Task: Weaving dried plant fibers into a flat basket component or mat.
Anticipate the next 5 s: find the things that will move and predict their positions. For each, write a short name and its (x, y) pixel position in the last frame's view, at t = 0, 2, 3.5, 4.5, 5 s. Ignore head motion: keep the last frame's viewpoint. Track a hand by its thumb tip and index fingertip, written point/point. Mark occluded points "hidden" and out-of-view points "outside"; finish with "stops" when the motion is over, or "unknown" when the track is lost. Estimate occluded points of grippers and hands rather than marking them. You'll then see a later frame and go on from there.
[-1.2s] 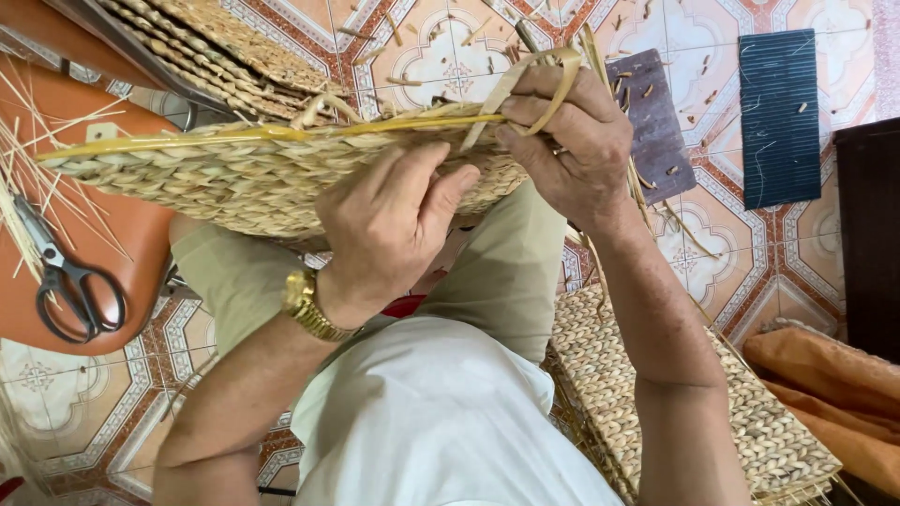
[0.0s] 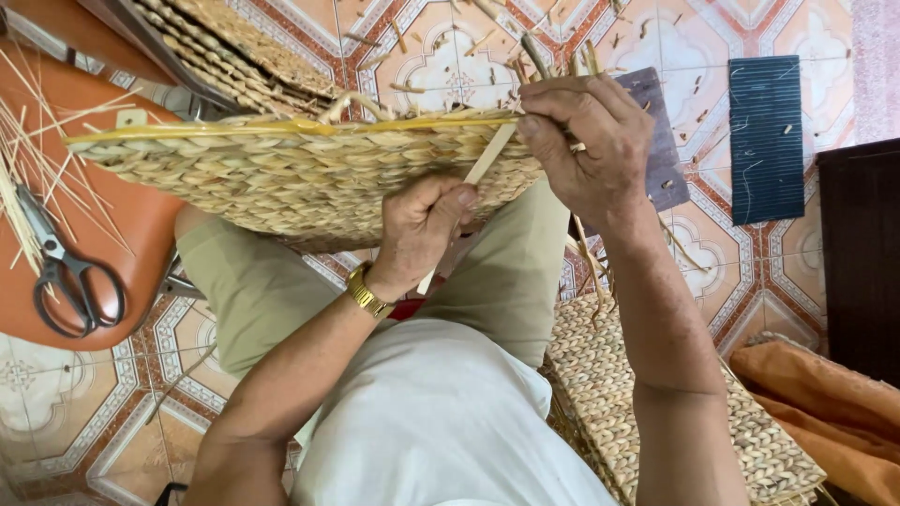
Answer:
woven fiber panel with yellow rim: (337, 176) (363, 173) (329, 170) (348, 173) (367, 197)
short flat dried fiber strip: (475, 176) (553, 46) (485, 163) (524, 106) (555, 61)
left hand: (471, 192)/(477, 193) (543, 33)/(529, 8) (488, 187)/(490, 183) unknown
right hand: (518, 115)/(532, 105) (512, 108)/(515, 105) (523, 119)/(525, 113) (503, 121)/(516, 110) (495, 111)/(518, 100)

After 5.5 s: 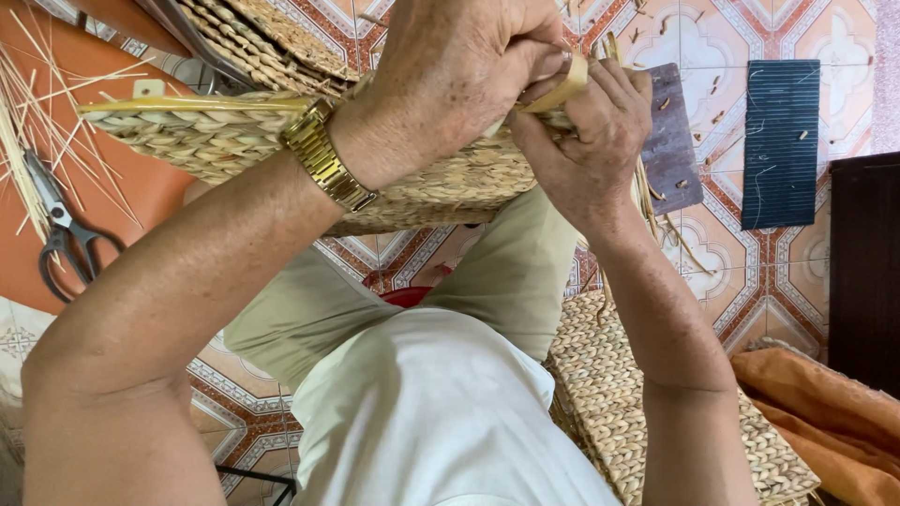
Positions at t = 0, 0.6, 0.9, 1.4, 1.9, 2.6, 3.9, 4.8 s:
woven fiber panel with yellow rim: (394, 183) (345, 161) (360, 161) (350, 165) (345, 163) (351, 150) (373, 170) (374, 174)
short flat dried fiber strip: (565, 82) (544, 61) (482, 157) (487, 151) (479, 150) (469, 147) hidden (524, 55)
left hand: (564, 53)/(553, 60) (512, 147)/(488, 137) (441, 201)/(439, 209) (472, 176)/(469, 181) (459, 173)/(452, 177) (447, 177)/(444, 182) unknown
right hand: (519, 106)/(539, 106) (535, 96)/(548, 104) (537, 91)/(556, 106) (527, 114)/(543, 119) (564, 140)/(584, 115) (589, 147)/(599, 116) (505, 121)/(527, 104) (501, 101)/(512, 107)

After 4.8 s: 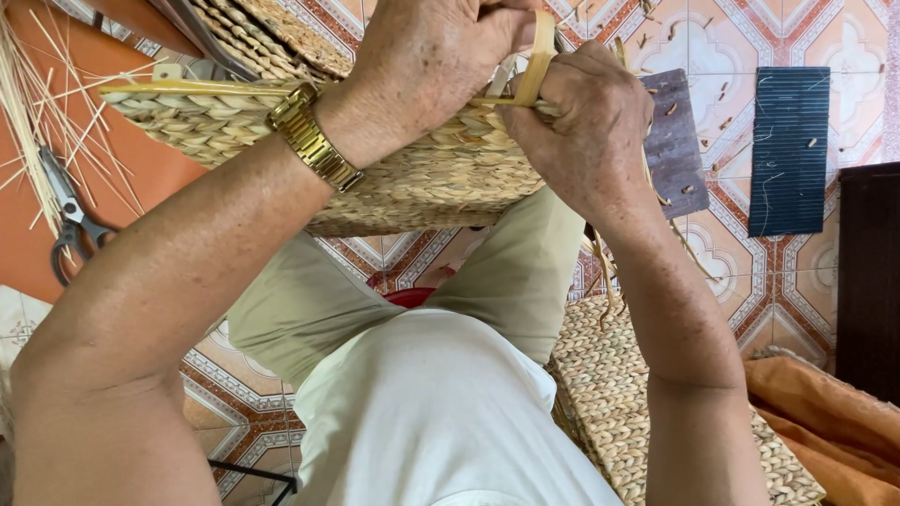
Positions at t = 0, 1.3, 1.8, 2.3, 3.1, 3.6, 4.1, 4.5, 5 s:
woven fiber panel with yellow rim: (387, 169) (367, 153) (353, 154) (381, 175) (398, 187) (396, 183) (394, 187) (380, 178) (396, 194)
short flat dried fiber strip: (539, 53) (485, 159) (489, 160) (515, 83) (536, 66) (527, 66) (529, 76) (529, 76) (524, 63)
left hand: (527, 27)/(524, 24) (469, 205)/(473, 178) (475, 191)/(487, 162) (481, 32)/(504, 14) (521, 36)/(519, 53) (511, 27)/(523, 33) (519, 38)/(508, 52) (521, 66)/(516, 64) (504, 49)/(484, 49)
right hand: (514, 99)/(524, 104) (546, 106)/(542, 109) (530, 118)/(527, 106) (514, 125)/(535, 114) (502, 116)/(518, 107) (496, 117)/(520, 112) (496, 118)/(522, 109) (512, 118)/(522, 106) (517, 106)/(533, 117)

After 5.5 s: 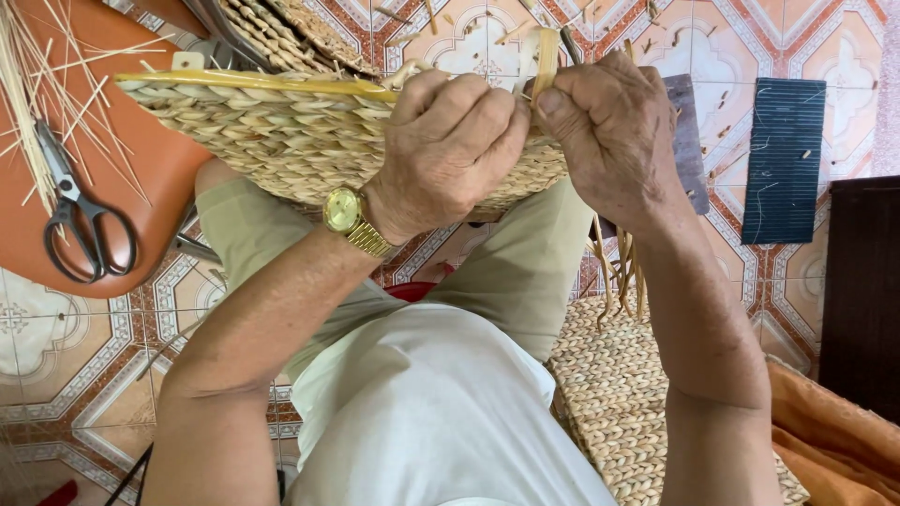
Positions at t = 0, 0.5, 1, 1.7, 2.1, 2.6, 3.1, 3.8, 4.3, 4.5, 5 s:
woven fiber panel with yellow rim: (359, 143) (382, 146) (375, 148) (366, 139) (472, 170) (410, 174) (399, 159) (408, 166) (402, 169) (420, 185) (342, 139)
short flat dried fiber strip: (544, 56) (505, 171) (502, 156) (501, 144) (550, 87) (542, 77) (537, 76) (530, 76) (525, 101) (524, 92) (534, 66)
left hand: (507, 132)/(522, 108) (476, 241)/(467, 196) (473, 191)/(478, 170) (478, 196)/(492, 182) (546, 106)/(553, 64) (519, 32)/(536, 22) (525, 57)/(529, 52) (512, 60)/(518, 65) (495, 101)/(496, 105) (466, 123)/(483, 94) (501, 106)/(500, 93)
right hand: (543, 98)/(554, 116) (544, 101)/(547, 105) (544, 125)/(548, 97) (546, 113)/(559, 118) (535, 109)/(557, 110) (521, 129)/(547, 107) (521, 111)/(548, 133) (523, 112)/(543, 121) (521, 112)/(534, 100) (530, 113)/(544, 114) (552, 80)/(554, 97)

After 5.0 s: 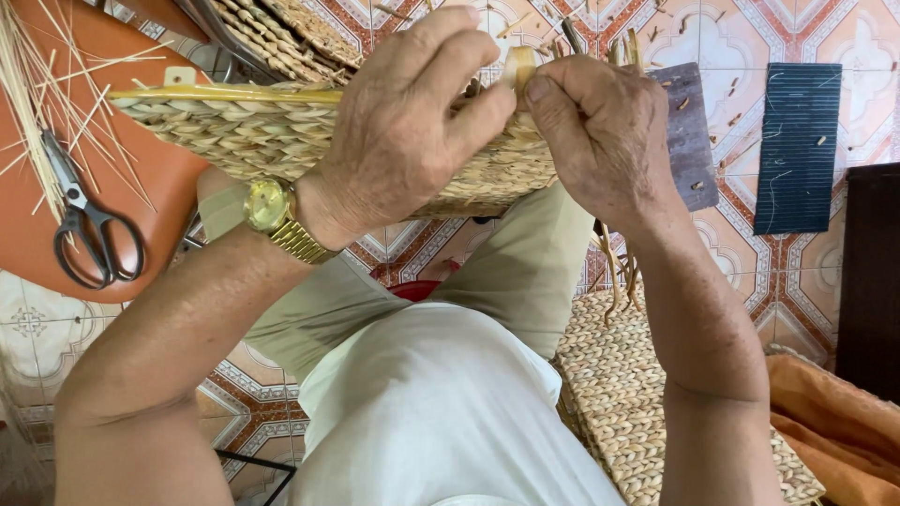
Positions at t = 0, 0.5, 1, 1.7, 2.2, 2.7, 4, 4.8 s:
woven fiber panel with yellow rim: (330, 148) (374, 154) (371, 155) (413, 192) (404, 184) (405, 182) (441, 165) (344, 149)
short flat dried fiber strip: (519, 67) (497, 146) (493, 147) (541, 44) (530, 85) (528, 78) (486, 86) (471, 94)
left hand: (486, 110)/(484, 97) (489, 223)/(492, 217) (487, 180)/(491, 182) (469, 90)/(498, 78) (527, 60)/(511, 66) (514, 64)/(512, 63) (462, 96)/(448, 79) (457, 109)/(456, 118)
right hand: (539, 81)/(542, 98) (537, 87)/(537, 96) (520, 105)/(526, 107) (507, 118)/(516, 108) (515, 119)/(531, 119) (508, 107)/(528, 110) (504, 104)/(515, 95) (508, 115)/(507, 100)

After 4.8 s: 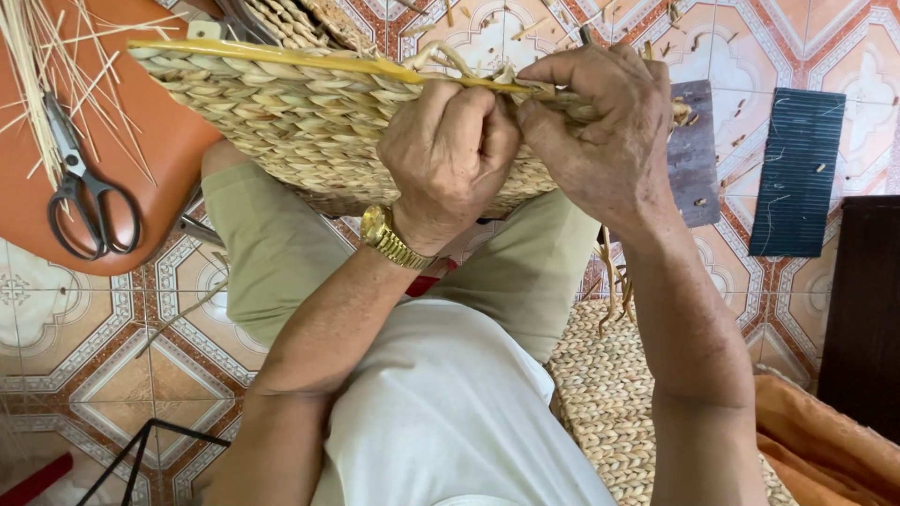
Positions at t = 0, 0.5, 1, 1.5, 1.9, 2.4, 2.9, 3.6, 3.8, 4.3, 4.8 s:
woven fiber panel with yellow rim: (366, 129) (360, 125) (373, 133) (371, 140) (379, 138) (412, 126) (397, 129) (387, 125) stops
short flat dried fiber strip: (506, 82) (507, 74) (497, 129) (497, 128) (501, 126) (496, 120) (474, 126) (468, 107) stops
long dried fiber strip: hidden hidden hidden hidden hidden hidden hidden (718, 166) (717, 181) (579, 156) (406, 100)
left hand: (487, 97)/(486, 105) (490, 105)/(486, 91) (458, 165)/(469, 153) (478, 146)/(469, 161) (478, 144)/(464, 164) (445, 166)/(451, 172) (444, 192)/(446, 196) (450, 245)/(451, 248) (568, 261)/(566, 244) (600, 159)/(600, 152) outside
right hand: (536, 108)/(537, 92) (543, 115)/(543, 88) (556, 86)/(553, 60) (518, 128)/(557, 83) (577, 128)/(587, 108) (698, 166)/(691, 167) (669, 182)/(664, 179) (716, 176)/(702, 178) (699, 214)/(687, 218) (583, 188)/(560, 189) (513, 251)/(500, 256)

